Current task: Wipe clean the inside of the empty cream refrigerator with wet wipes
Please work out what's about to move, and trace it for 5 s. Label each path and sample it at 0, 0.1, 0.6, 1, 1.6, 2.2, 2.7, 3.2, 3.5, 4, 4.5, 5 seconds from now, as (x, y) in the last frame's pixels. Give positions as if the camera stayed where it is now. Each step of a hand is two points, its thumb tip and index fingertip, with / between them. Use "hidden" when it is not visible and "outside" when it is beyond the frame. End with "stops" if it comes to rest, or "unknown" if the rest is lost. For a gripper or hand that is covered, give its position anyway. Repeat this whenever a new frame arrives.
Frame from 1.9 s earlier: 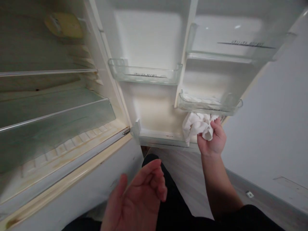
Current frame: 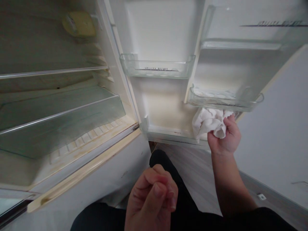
white wet wipe: (209, 122) (207, 121) (199, 120) (222, 123) (144, 118) (142, 89) (168, 107) (147, 99) (160, 107) (203, 118) (207, 124) (157, 118)
left hand: (159, 184)/(165, 188) (158, 182)/(160, 192) (150, 165)/(158, 166) (151, 148)/(142, 135) (148, 144)/(145, 132) (150, 143)/(145, 130) stops
right hand: (224, 118)/(227, 112) (221, 117)/(224, 113) (215, 116)/(220, 114) (215, 130)/(229, 120) (143, 134)/(135, 122) (142, 103)/(135, 91) (168, 115)/(168, 103) (154, 106)/(149, 95) (165, 112)/(158, 103) (211, 120)/(205, 110) (213, 126)/(213, 126) (165, 121)/(159, 116)

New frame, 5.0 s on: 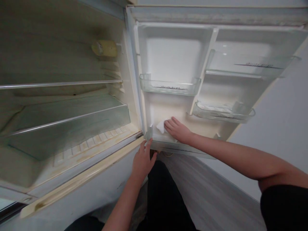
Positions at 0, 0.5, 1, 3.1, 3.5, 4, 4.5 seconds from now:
white wet wipe: (162, 127) (151, 128) (153, 138) (155, 139) (149, 117) (137, 137) (181, 149)
left hand: (154, 152)/(151, 139) (153, 150)/(149, 138) (153, 150)/(148, 137) (155, 153)/(147, 137) (155, 159)/(146, 148) (151, 166)/(147, 159) (152, 163)/(150, 158)
right hand: (170, 130)/(164, 125) (157, 132)/(152, 129) (159, 140)/(151, 139) (153, 140)/(148, 139) (149, 129)/(144, 115) (145, 148)/(140, 137) (190, 160)/(185, 151)

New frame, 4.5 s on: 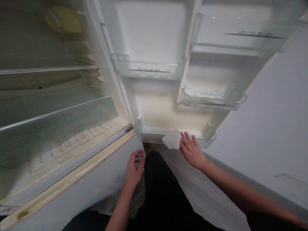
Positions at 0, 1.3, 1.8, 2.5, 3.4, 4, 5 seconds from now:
white wet wipe: (173, 139) (188, 144) (155, 145) (199, 144) (134, 110) (124, 107) outside
large refrigerator door with clear bins: (184, 66) (189, 73) (186, 74) (187, 75) (185, 73) stops
left hand: (143, 156)/(141, 151) (154, 145)/(152, 134) (147, 146)/(151, 133) (147, 145)/(151, 133) (151, 145)/(149, 132) (150, 144)/(149, 132) (148, 143)/(148, 132)
right hand: (181, 149)/(176, 141) (197, 141)/(192, 135) (170, 141)/(155, 137) (213, 143)/(202, 135) (151, 90)/(157, 84) (131, 89)/(138, 81) (156, 13)/outside

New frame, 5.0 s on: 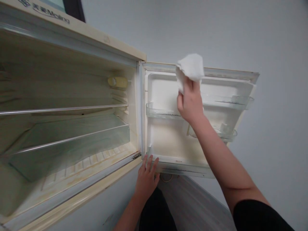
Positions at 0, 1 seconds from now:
white wet wipe: (190, 69) (156, 87)
right hand: (176, 92)/(178, 72) (171, 87)/(159, 85)

